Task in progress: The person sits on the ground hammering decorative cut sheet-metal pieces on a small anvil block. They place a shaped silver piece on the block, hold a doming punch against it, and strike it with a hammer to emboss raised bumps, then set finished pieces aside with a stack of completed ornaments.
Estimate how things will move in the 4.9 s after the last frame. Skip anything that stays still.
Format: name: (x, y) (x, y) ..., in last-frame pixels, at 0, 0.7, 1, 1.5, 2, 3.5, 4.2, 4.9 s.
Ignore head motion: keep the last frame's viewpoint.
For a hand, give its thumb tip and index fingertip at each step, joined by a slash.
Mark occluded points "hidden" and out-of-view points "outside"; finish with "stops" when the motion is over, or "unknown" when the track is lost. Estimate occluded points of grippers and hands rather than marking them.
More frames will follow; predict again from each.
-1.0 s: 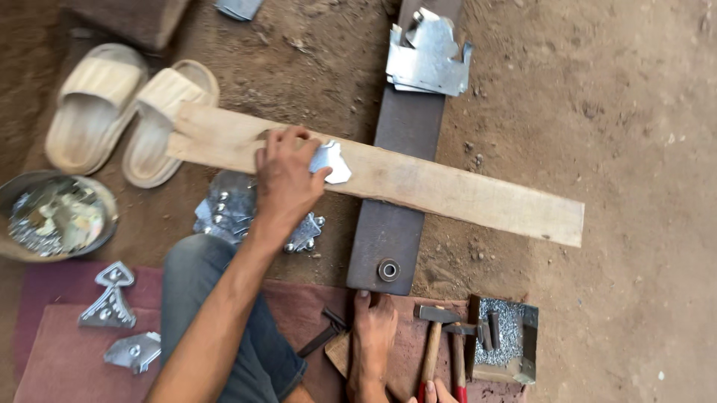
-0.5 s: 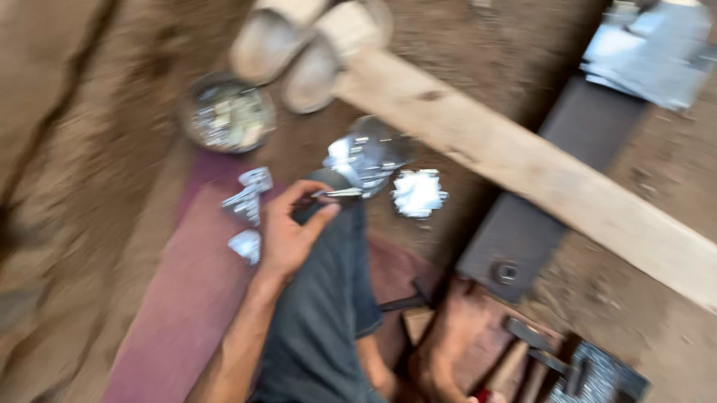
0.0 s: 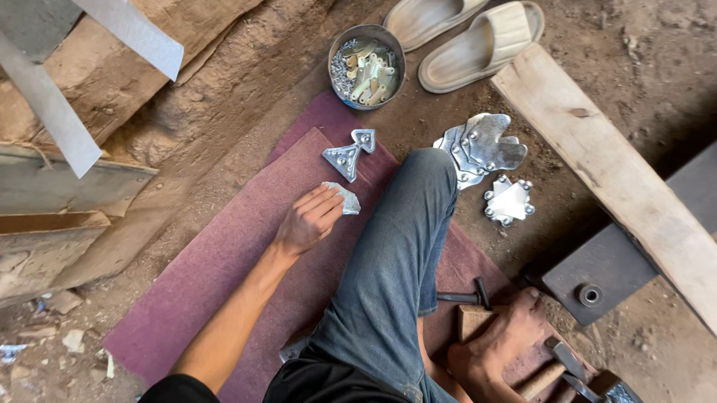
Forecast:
small plain polygonal silver plate: (342, 198) (341, 199) (341, 194) (292, 184) (285, 192) stops
small studded silver ornament: hidden hidden hidden (282, 178) (560, 173) hidden (531, 203) (531, 203)
long pale wooden plank: (622, 179) (622, 179) (622, 179) (622, 179) (622, 179) (674, 144) (678, 135) (681, 126)
large decorative cut metal sheet with side prongs: outside outside outside outside outside (624, 217) (602, 247) (521, 226)
small steel ring die: (589, 294) (589, 294) (589, 294) (589, 294) (589, 294) (589, 294) (559, 336) (525, 352)
red-grip hammer with long dark head: (572, 390) (572, 390) (572, 390) (572, 390) (572, 390) (572, 390) (572, 390) outside
left hand: (333, 213)/(339, 206) (355, 203)/(323, 198) (356, 201)/(324, 192) (298, 190)/(289, 168) (589, 178)/(592, 158) (622, 214)/(639, 176) (597, 238)/(588, 222) (526, 216)/(527, 211)
right hand: (491, 311)/(492, 313) (490, 315)/(496, 315) (485, 313)/(491, 310) (484, 326)/(492, 321) (525, 384)/(538, 378) (671, 183)/(704, 155) (562, 344)/(597, 345) outside

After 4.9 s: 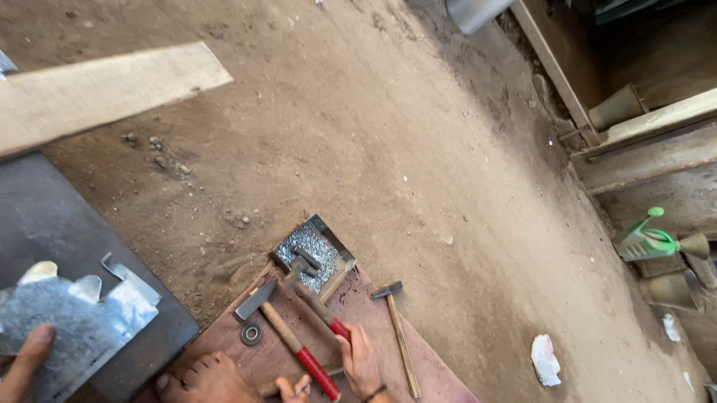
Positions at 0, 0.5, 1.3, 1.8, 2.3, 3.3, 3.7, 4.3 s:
large decorative cut metal sheet with side prongs: (73, 325) (85, 309) (88, 306) (93, 305) (90, 308) (101, 318) (94, 330) (94, 334)
red-grip hammer with long dark head: (319, 309) (196, 299) (218, 230) (112, 287) (330, 248) (291, 245) (346, 244) (238, 238)
left hand: (48, 329)/(48, 316) (47, 347)/(40, 337) (63, 323)/(53, 346) (72, 322)/(59, 351) (67, 323)/(60, 354) (76, 337)/(69, 369) (68, 354)/(62, 388) (68, 355)/(64, 390)
right hand: (339, 335)/(341, 326) (229, 325)/(235, 318) (203, 299)/(216, 299) (183, 315)/(199, 300) (236, 312)/(242, 309) (288, 306)/(278, 309) (316, 301)/(306, 304) (263, 291)/(272, 293)

